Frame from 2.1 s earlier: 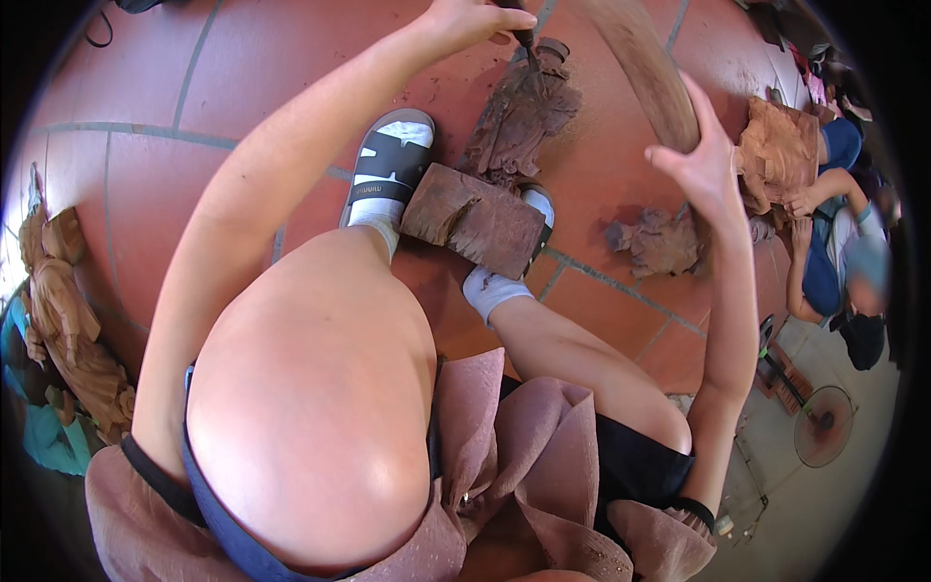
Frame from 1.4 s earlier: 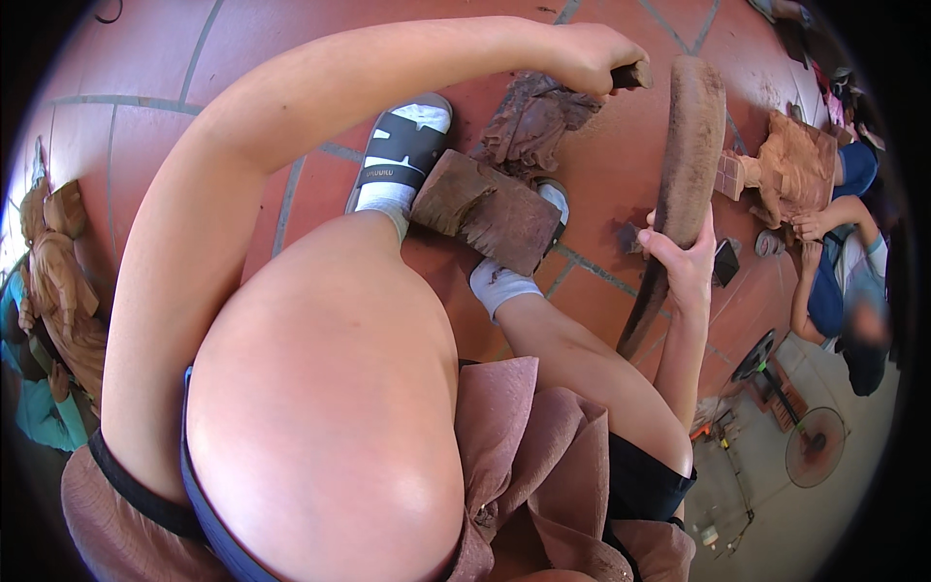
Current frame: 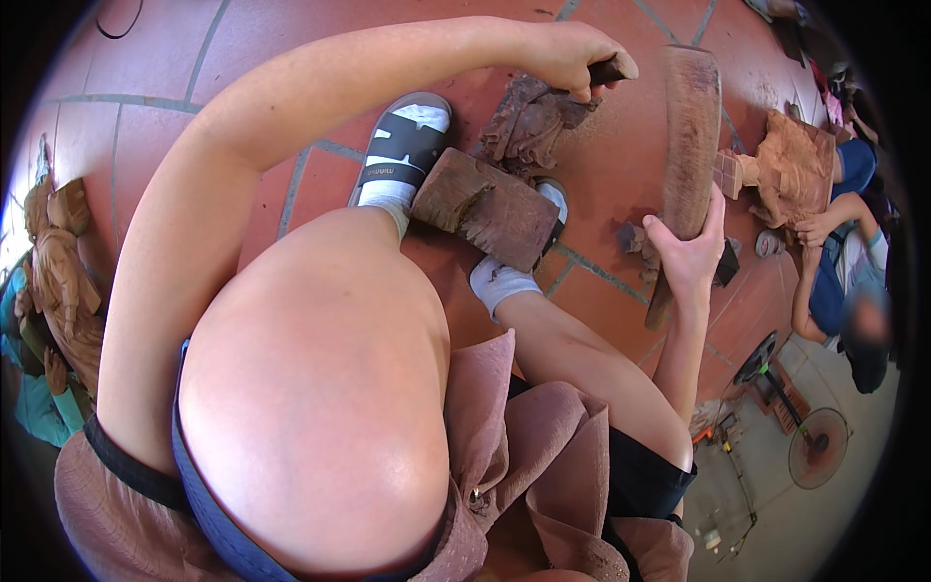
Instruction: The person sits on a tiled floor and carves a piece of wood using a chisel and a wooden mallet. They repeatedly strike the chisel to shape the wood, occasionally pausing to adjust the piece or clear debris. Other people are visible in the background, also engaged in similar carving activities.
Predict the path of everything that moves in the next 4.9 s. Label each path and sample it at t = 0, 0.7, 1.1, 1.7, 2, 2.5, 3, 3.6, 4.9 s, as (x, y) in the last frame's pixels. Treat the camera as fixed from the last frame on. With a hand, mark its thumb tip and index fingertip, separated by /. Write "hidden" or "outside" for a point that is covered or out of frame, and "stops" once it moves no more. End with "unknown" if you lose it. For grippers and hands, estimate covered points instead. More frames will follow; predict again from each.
wood-handled chisel: (596, 76) (599, 86) (591, 63) (597, 86) (504, 22) (468, 45) (471, 49) (480, 39) (510, 32)
club-shaped wooden mallet: (688, 175) (685, 171) (676, 175) (677, 171) (674, 176) (631, 157) (627, 157) (635, 148) (652, 44)
left hand: (587, 92)/(625, 76) (584, 101)/(613, 93) (581, 85)/(614, 72) (578, 100)/(609, 87) (503, 9)/outside (481, 39)/(460, 23) (486, 47)/(467, 36) (497, 31)/(479, 22) (521, 19)/(493, 4)
right hand: (654, 216)/(699, 174) (662, 206)/(707, 166) (649, 217)/(694, 174) (656, 207)/(706, 170) (642, 217)/(682, 171) (615, 220)/(654, 156) (610, 220)/(647, 154) (617, 216)/(648, 152) (663, 82)/outside

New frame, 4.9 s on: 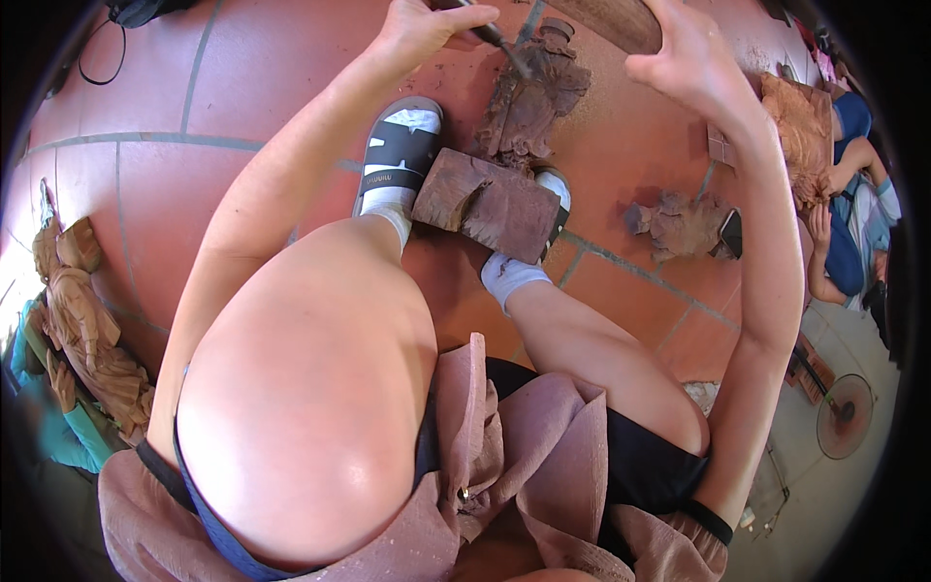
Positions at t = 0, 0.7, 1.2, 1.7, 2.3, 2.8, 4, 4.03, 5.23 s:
wood-handled chisel: (484, 29) (468, 41) (470, 42) (446, 21) (422, 51) (440, 60) (571, 226) (567, 224) (554, 205)
club-shaped wooden mallet: (623, 20) (639, 28) (608, 24) (630, 122) (689, 200) (699, 218) (685, 234) (685, 233) (615, 305)
left hand: (493, 15)/(464, 4) (491, 45)/(465, 27) (494, 46)/(468, 28) outside (417, 29)/(413, 25) (426, 40)/(428, 27) (563, 258)/(582, 264) (563, 258)/(582, 264) (555, 257)/(557, 254)
right hand: (639, 58)/outside (625, 41)/outside (619, 45)/outside (630, 179)/(640, 119) (645, 207)/(667, 180) (652, 220)/(679, 190) (628, 264)/(645, 250) (628, 263)/(645, 248) (625, 299)/(649, 275)

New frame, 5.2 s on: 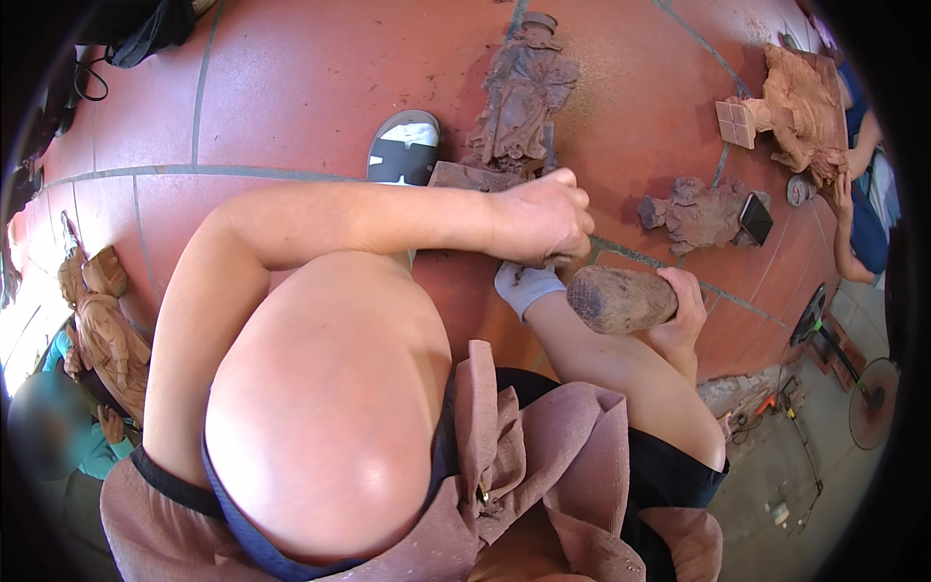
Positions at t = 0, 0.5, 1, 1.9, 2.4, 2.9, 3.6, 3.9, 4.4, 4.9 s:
wood-handled chisel: (553, 204) (574, 226) (567, 192) (554, 207) (534, 199) (571, 216) (563, 223) (571, 215) (573, 228) (564, 229)
club-shaped wooden mallet: (628, 301) (636, 303) (663, 327) (625, 284) (612, 300) (619, 310) (616, 306) (624, 318) (639, 311) (629, 314)
left hand: (559, 257)/(560, 254) (578, 261)/(586, 261) (574, 216)/(577, 209) (561, 257)/(562, 247) (527, 253)/(528, 252) (567, 282)/(580, 274) (560, 268)/(578, 261) (582, 252)/(583, 244) (581, 272)/(589, 265) (562, 265)/(578, 262)

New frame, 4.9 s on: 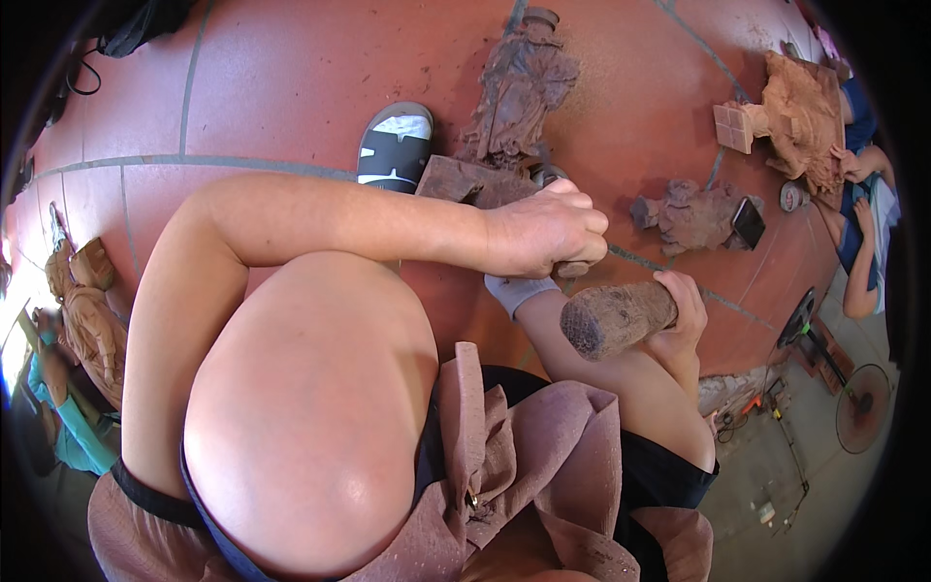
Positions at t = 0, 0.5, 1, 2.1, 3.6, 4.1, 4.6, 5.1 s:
wood-handled chisel: (561, 230) (563, 227) (555, 218) (507, 62) (618, 159) (611, 163) (603, 150) (602, 147)
club-shaped wooden mallet: (623, 317) (611, 312) (613, 295) (621, 213) (671, 262) (638, 249) (629, 233) (626, 228)
left hand: (558, 266)/(575, 264) (567, 272)/(580, 264) (565, 259)/(565, 251) (536, 95)/(550, 75) (602, 168)/(640, 167) (598, 171)/(623, 164) (589, 163)/(616, 150) (588, 159)/(615, 146)
right hand: (634, 308)/(659, 273) (626, 309)/(655, 272) (634, 302)/(658, 267) (615, 273)/(651, 232) (611, 271)/(633, 261) (590, 272)/(638, 256) (586, 264)/(633, 245) (587, 264)/(633, 243)

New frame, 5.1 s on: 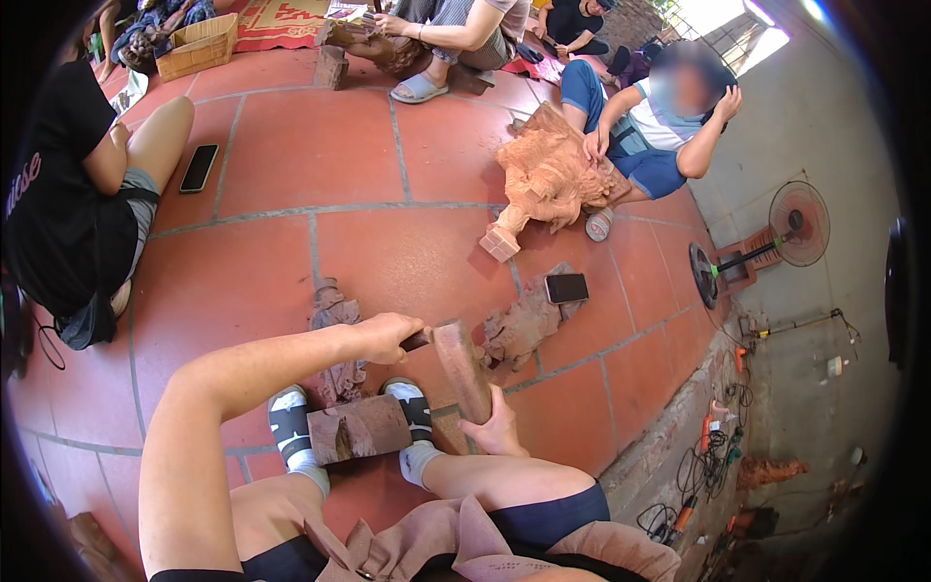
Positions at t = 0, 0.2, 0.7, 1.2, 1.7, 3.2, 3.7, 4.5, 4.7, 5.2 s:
wood-handled chisel: (407, 345) (402, 341) (392, 328) (392, 345) (383, 320) (411, 334) (402, 334) (401, 324) stops
club-shaped wooden mallet: (467, 380) (464, 376) (510, 378) (498, 383) (506, 377) (523, 358) (503, 356) (489, 361) (490, 359) (519, 349)
left hand: (403, 359)/(416, 338) (400, 359)/(410, 335) (393, 347)/(395, 323) (389, 362)/(402, 340) (388, 332)/(395, 309) (406, 350)/(426, 324) (400, 351)/(412, 328) (399, 339)/(415, 313) stops
right hand: (458, 422)/(481, 384) (457, 421)/(479, 383) (472, 405)/(487, 381) (461, 412)/(474, 384) (470, 408)/(482, 377) (486, 405)/(498, 372) (476, 400)/(495, 368) (470, 408)/(487, 381) (469, 413)/(485, 379) (481, 399)/(503, 372)

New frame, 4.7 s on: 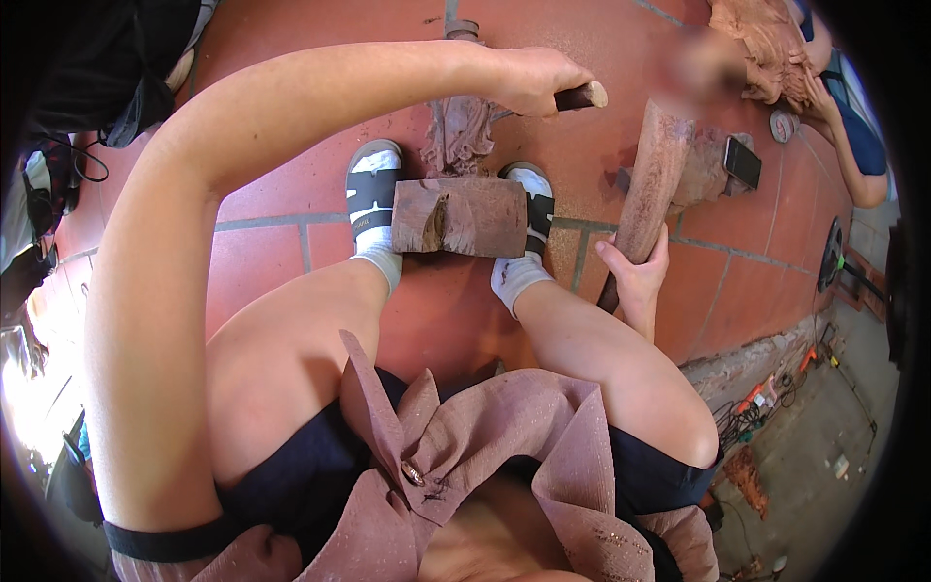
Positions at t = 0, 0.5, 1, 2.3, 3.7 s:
wood-handled chisel: (561, 100) (560, 101) (559, 97) (540, 92) (552, 98)
club-shaped wooden mallet: (650, 192) (692, 203) (649, 185) (624, 174) (620, 170)
left hand: (552, 120)/(581, 96) (553, 119)/(580, 96) (552, 115)/(576, 94) (534, 109)/(553, 87) (536, 120)/(565, 94)
right hand: (600, 244)/(634, 212) (625, 236)/(661, 217) (607, 227)/(647, 192) (588, 227)/(633, 188) (594, 229)/(634, 188)

